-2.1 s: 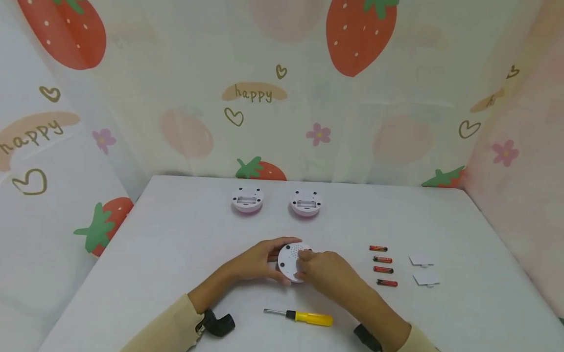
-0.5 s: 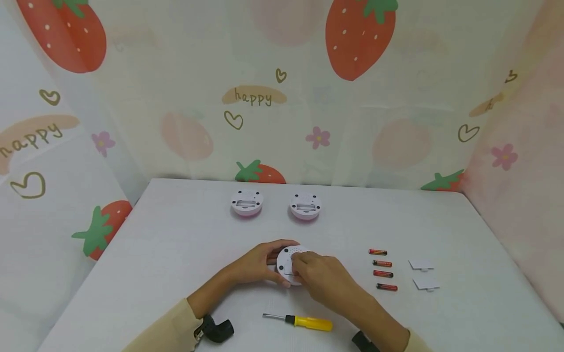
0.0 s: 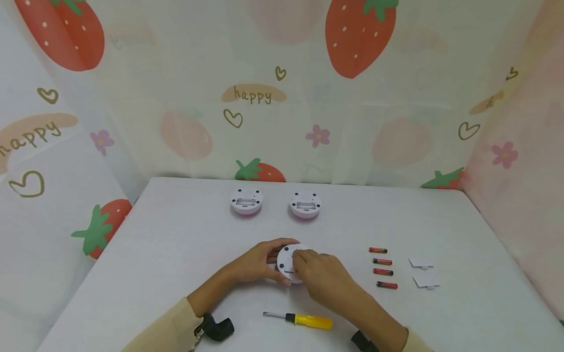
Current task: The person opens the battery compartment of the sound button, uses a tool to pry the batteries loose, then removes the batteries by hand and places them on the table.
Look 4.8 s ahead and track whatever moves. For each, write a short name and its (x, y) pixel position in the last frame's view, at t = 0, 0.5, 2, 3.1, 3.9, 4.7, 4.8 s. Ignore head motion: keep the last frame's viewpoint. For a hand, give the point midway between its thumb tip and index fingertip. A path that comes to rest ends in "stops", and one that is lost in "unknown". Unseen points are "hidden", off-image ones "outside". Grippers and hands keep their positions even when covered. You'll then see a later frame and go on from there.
white battery cover: (290, 266) (298, 260) (414, 293) (425, 297) hidden (429, 297) (429, 297)
right hand: (295, 265) (304, 260) (400, 287) (420, 298) (389, 298) (321, 304) (312, 305)

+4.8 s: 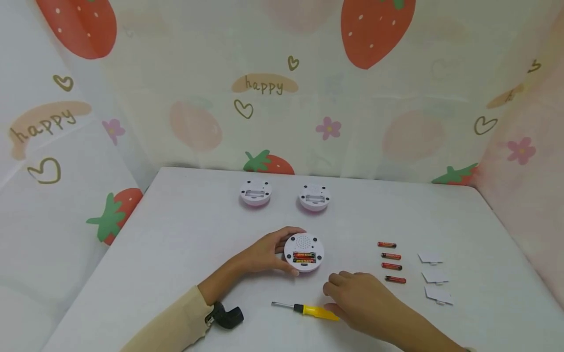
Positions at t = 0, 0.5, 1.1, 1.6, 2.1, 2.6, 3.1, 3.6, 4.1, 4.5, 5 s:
yellow-handled screwdriver: (308, 310) (307, 309) (307, 307) (311, 283) (332, 254) (341, 240) stops
right hand: (321, 297) (307, 305) (305, 300) (308, 282) (327, 256) (335, 241) stops

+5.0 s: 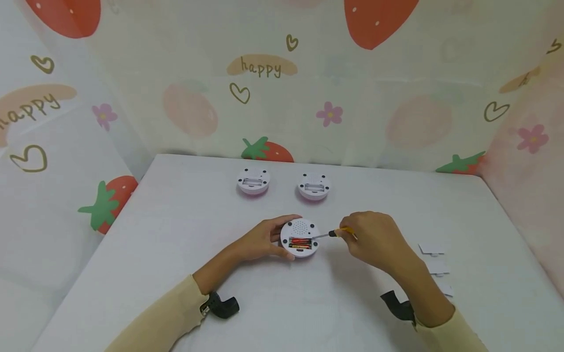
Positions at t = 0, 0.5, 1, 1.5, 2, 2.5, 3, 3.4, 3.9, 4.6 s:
yellow-handled screwdriver: (339, 233) (340, 234) (332, 239) (332, 239) (329, 240) (330, 242) (329, 243) (330, 240) (333, 238) (334, 238)
right hand: (333, 231) (331, 234) (325, 241) (325, 240) (323, 241) (326, 242) (329, 243) (325, 241) (326, 237) (327, 234)

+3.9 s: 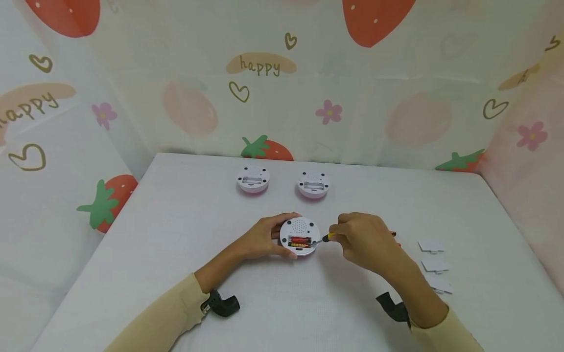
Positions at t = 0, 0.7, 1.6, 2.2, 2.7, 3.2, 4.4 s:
yellow-handled screwdriver: (332, 237) (334, 236) (332, 235) (335, 234) (336, 235) (337, 235) (294, 284)
right hand: (325, 235) (327, 233) (325, 233) (328, 230) (328, 231) (329, 235) (295, 279)

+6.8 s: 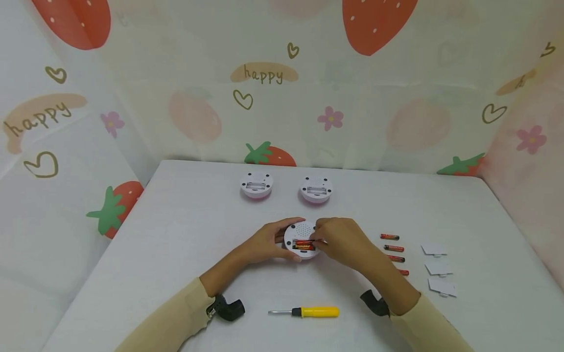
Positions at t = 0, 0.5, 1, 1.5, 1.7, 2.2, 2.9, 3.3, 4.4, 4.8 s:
red battery: (304, 242) (306, 242) (330, 229) (357, 223) (365, 221) (381, 221) (386, 224) (386, 223) stops
right hand: (307, 240) (309, 239) (330, 228) (355, 223) (364, 221) (378, 220) (381, 225) (381, 223) (367, 220) (345, 231)

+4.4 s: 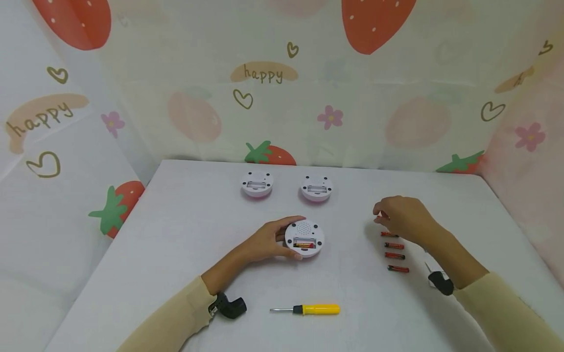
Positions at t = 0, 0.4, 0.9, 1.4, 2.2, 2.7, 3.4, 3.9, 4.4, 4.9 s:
red battery: (305, 245) (305, 245) (305, 245) (305, 245) (304, 245) (305, 245) (304, 245) (304, 244) (315, 235) (342, 228)
right hand: (367, 218) (345, 229) (320, 241) (303, 245) (305, 242) (305, 242) (305, 242) (304, 241) (316, 232) (340, 227)

